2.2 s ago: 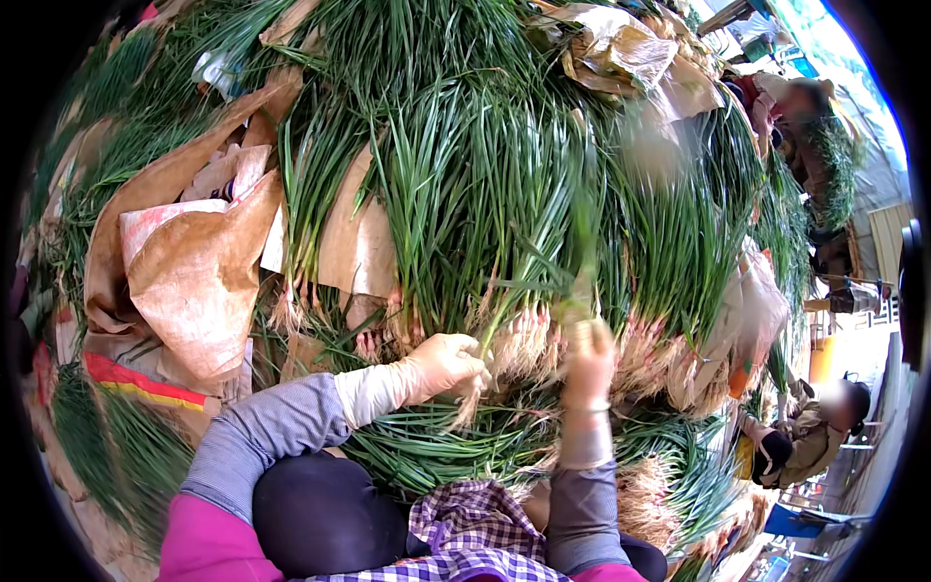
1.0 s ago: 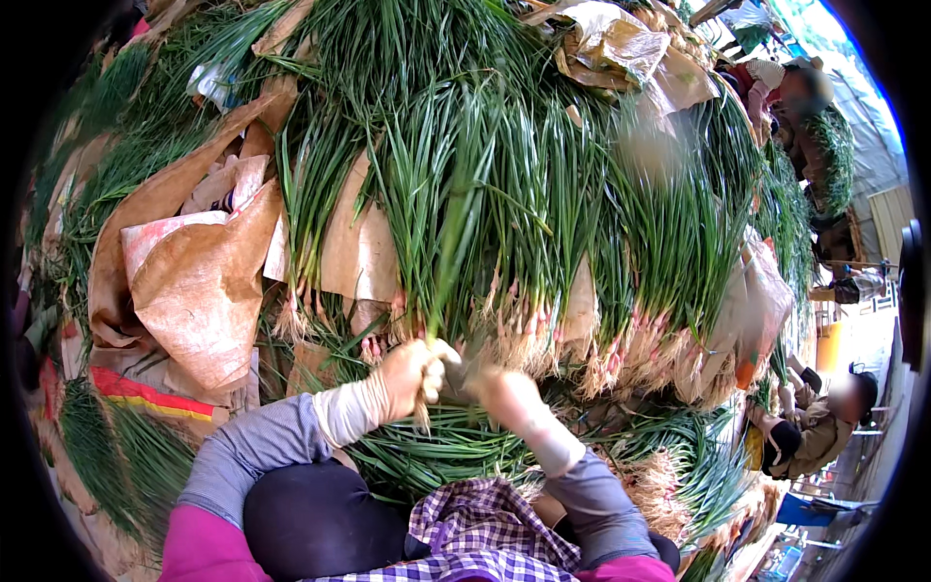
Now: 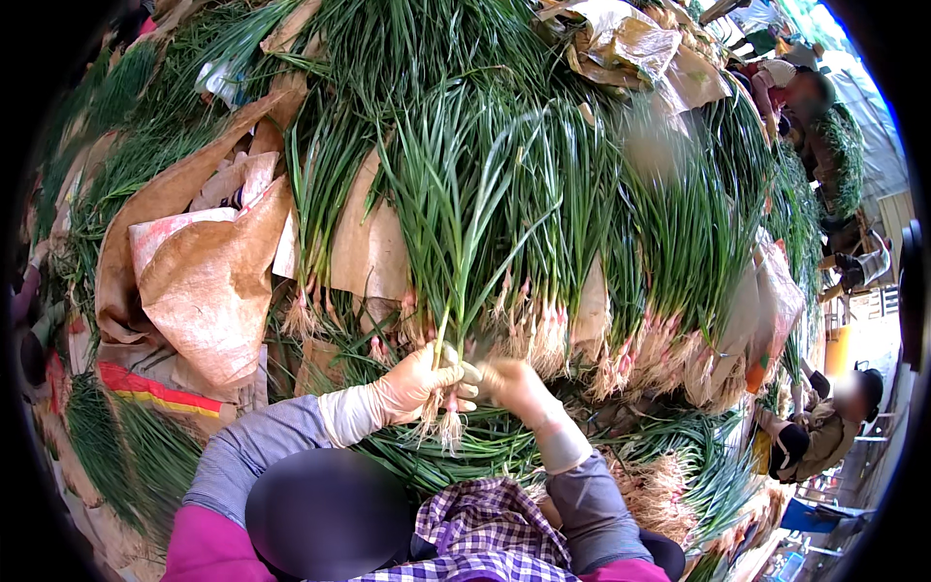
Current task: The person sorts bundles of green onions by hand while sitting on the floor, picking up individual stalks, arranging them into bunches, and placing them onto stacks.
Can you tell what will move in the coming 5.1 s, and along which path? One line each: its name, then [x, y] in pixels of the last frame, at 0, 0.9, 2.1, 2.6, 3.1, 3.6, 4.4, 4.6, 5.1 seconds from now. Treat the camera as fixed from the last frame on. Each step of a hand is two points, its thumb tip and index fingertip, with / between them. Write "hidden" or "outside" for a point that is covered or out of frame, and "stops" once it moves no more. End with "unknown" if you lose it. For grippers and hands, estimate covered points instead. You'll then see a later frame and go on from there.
bunch of green onions: [454, 269] [453, 258] [444, 234] [456, 264] [446, 248] [448, 254] [447, 262] [438, 265] [402, 252]
green onion stalk: hidden hidden hidden hidden hidden [567, 215] [477, 284] hidden hidden
left hand: [462, 369]/[458, 361] [460, 351]/[473, 354] [453, 338]/[472, 323] [460, 377]/[460, 371] [460, 366]/[482, 345] [465, 377]/[473, 376] [469, 376]/[470, 367] [438, 372]/[444, 356] [423, 350]/[424, 316]
right hand: [475, 368]/[478, 366] [550, 281]/[562, 277] [602, 284]/[596, 283] [501, 332]/[498, 343] [574, 278]/[576, 271] [572, 253]/[571, 252] [481, 340]/[466, 346] [477, 330]/[473, 336] [603, 249]/[600, 244]

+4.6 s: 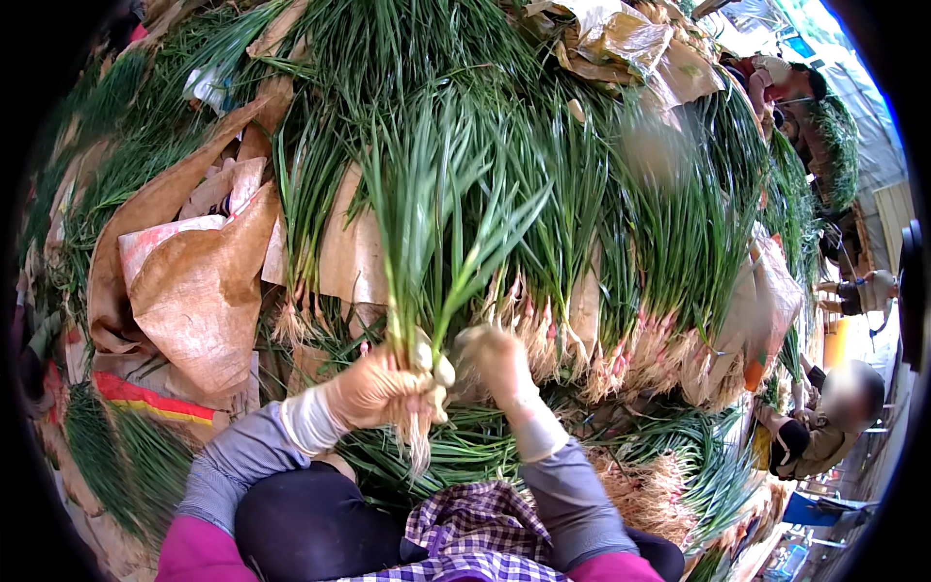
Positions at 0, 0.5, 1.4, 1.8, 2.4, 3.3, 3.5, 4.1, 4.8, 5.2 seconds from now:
bunch of green onions: [422, 269] [384, 256] [401, 268] [407, 265] [413, 267] [402, 260] [399, 265] [401, 274] [413, 281] [409, 283]
green onion stalk: hidden [582, 210] [546, 262] hidden hidden hidden hidden hidden hidden hidden
green onion stalk: hidden hidden hidden [603, 227] [539, 247] hidden hidden hidden hidden hidden
green onion stalk: hidden hidden hidden hidden hidden hidden hidden [532, 285] [459, 293] hidden
left hand: [424, 379]/[429, 363] [407, 358]/[408, 322] [437, 368]/[439, 371] [442, 372]/[444, 374] [445, 379]/[447, 381] [418, 351]/[418, 334] [417, 355]/[417, 336] [435, 379]/[439, 376] [445, 382]/[451, 383] [441, 391]/[431, 394]
right hand: [466, 334]/[463, 340] [595, 248]/[593, 243] [560, 316]/[542, 326] [611, 275]/[607, 278] [554, 312]/[552, 314] [480, 343]/[485, 342] [538, 300]/[550, 277] [534, 330]/[525, 338] [455, 334]/[444, 331] [453, 345]/[458, 339]

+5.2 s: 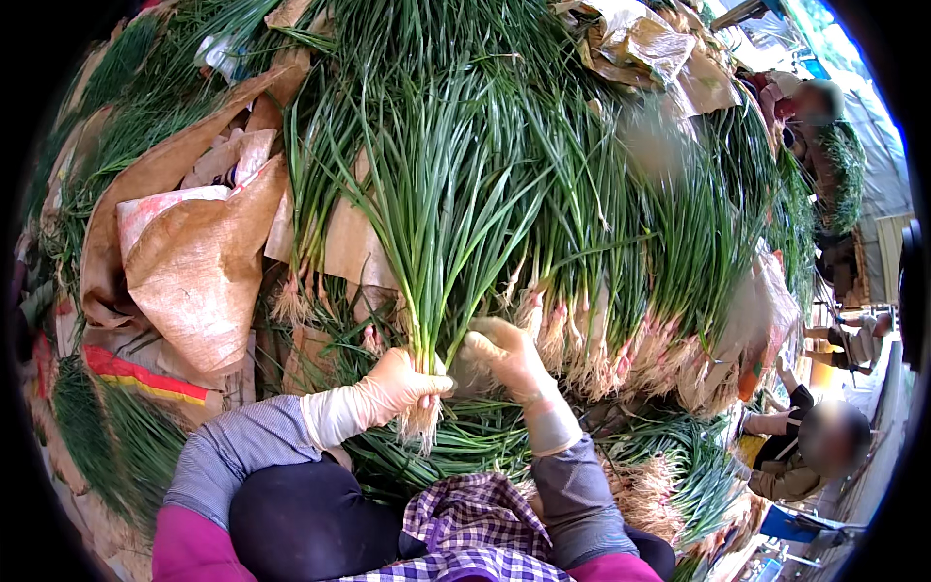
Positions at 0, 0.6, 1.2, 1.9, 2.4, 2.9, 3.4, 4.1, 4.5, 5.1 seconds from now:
bunch of green onions: [426, 269] [445, 261] [422, 249] [439, 249] [440, 249] [422, 246] [434, 258] [427, 259] [438, 250] [429, 244]
green onion stalk: hidden hidden hidden [530, 258] [490, 272] hidden hidden hidden hidden hidden
left hand: [452, 382]/[442, 384] [454, 382]/[449, 379] [435, 344]/[450, 336] [460, 356]/[457, 355] [456, 363]/[454, 363] [431, 344]/[441, 321] [450, 377]/[455, 364] [439, 379]/[451, 340] [452, 377]/[470, 335] [444, 400]/[470, 352]
right hand: [466, 335]/[470, 329] [469, 317]/[481, 327] [544, 281]/[560, 291] [513, 278]/[509, 288] [468, 304]/[467, 316] [531, 321]/[542, 323] [544, 312]/[539, 319] [593, 289]/[597, 248] [607, 280]/[598, 276] [549, 289]/[569, 278]

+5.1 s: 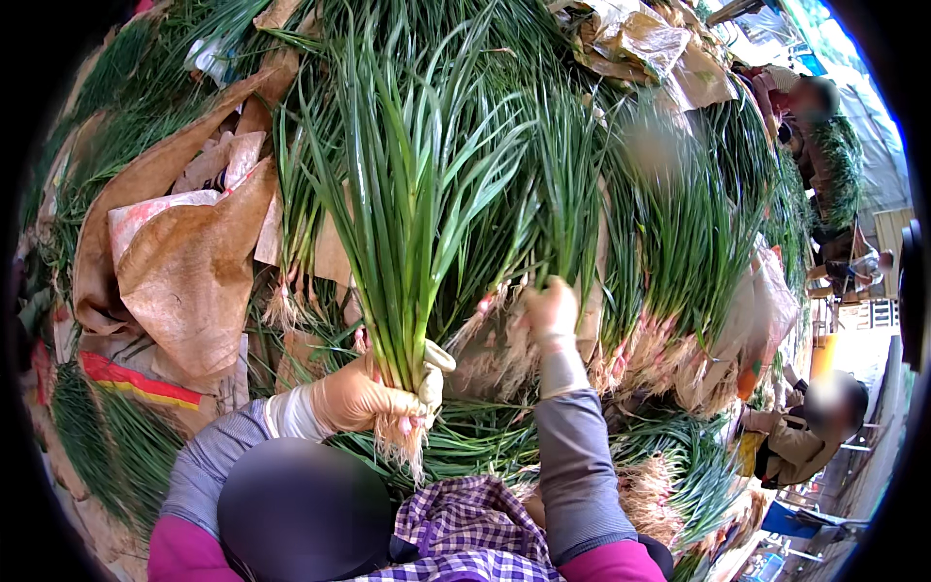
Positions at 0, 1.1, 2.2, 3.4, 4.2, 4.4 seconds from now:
bunch of green onions: [400, 247] [429, 277] [388, 246] [407, 269] [367, 218] [387, 244]
green onion stalk: [547, 255] [474, 298] hidden hidden hidden hidden
left hand: [420, 408]/[445, 358] [434, 404]/[444, 384] [406, 376]/[427, 342] [419, 391]/[425, 370] [381, 401]/[395, 356] [403, 381]/[425, 337]
right hand: [530, 288]/[551, 277] [468, 328]/[459, 327] [553, 290]/[557, 298] [442, 334]/[441, 343] [560, 277]/[564, 274] [584, 272]/[582, 284]

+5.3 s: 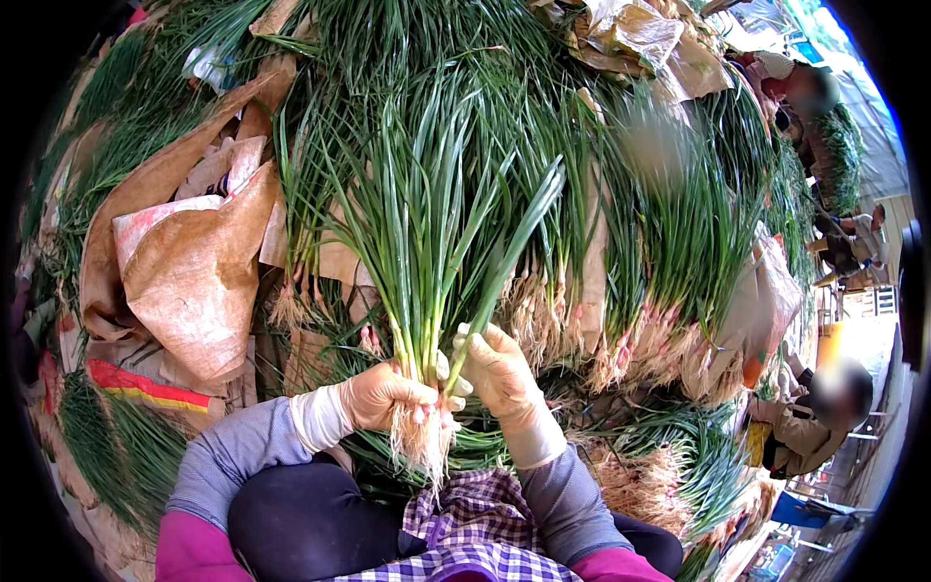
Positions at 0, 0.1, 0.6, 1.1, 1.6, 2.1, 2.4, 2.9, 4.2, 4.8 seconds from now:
bunch of green onions: [419, 269] [421, 266] [407, 253] [399, 226] [419, 261] [371, 248] [359, 224] [413, 259] [384, 270] [398, 265]
green onion stalk: hidden hidden hidden [541, 248] [472, 283] hidden hidden hidden hidden hidden
left hand: [431, 399]/[447, 371] [434, 405]/[448, 376] [419, 369]/[431, 338] [428, 380]/[448, 337] [434, 390]/[443, 372] [388, 367]/[404, 322] [374, 379]/[398, 316] [426, 390]/[436, 374] [381, 384]/[405, 366] [409, 379]/[430, 361]
right hand: [469, 334]/[461, 331] [463, 338]/[463, 337] [561, 276]/[564, 280] [526, 316]/[518, 312] [451, 332]/[450, 338] [480, 341]/[491, 344] [583, 222]/[589, 216] [453, 327]/[457, 339] [485, 362]/[489, 367] [548, 314]/[536, 311]

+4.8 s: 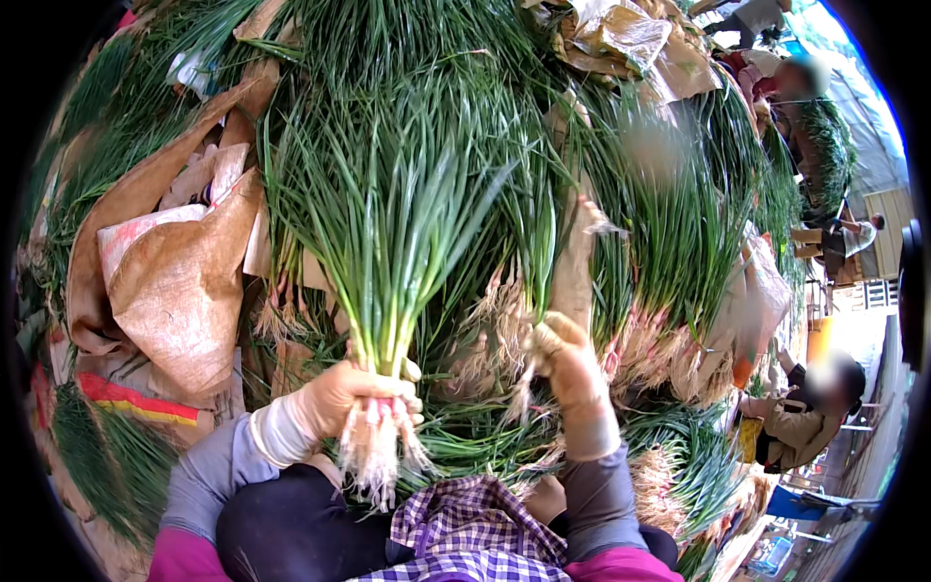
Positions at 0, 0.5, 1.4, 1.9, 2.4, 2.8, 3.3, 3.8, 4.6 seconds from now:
bunch of green onions: [386, 276] [412, 274] [276, 252] [273, 267] [334, 258] [348, 271] [365, 275] [340, 278] [310, 276]
green onion stalk: [541, 276] [493, 303] hidden hidden hidden hidden hidden hidden hidden
green onion stalk: hidden hidden hidden hidden hidden [457, 271] [415, 299] hidden hidden
left hand: [399, 392]/[420, 373] [426, 406]/[433, 397] [234, 424]/[250, 399] [269, 363]/[284, 334] [350, 354]/[366, 333] [376, 376]/[392, 363] [385, 385]/[397, 375] [346, 376]/[371, 357] [309, 372]/[336, 354]
right hand: [540, 323]/[528, 319] [442, 360]/[440, 364] [432, 399]/[447, 390] [457, 460]/[468, 461] [426, 292]/[443, 286] [459, 326]/[451, 326] [440, 322]/[436, 330] [379, 328]/[374, 341] [376, 371]/[374, 368]

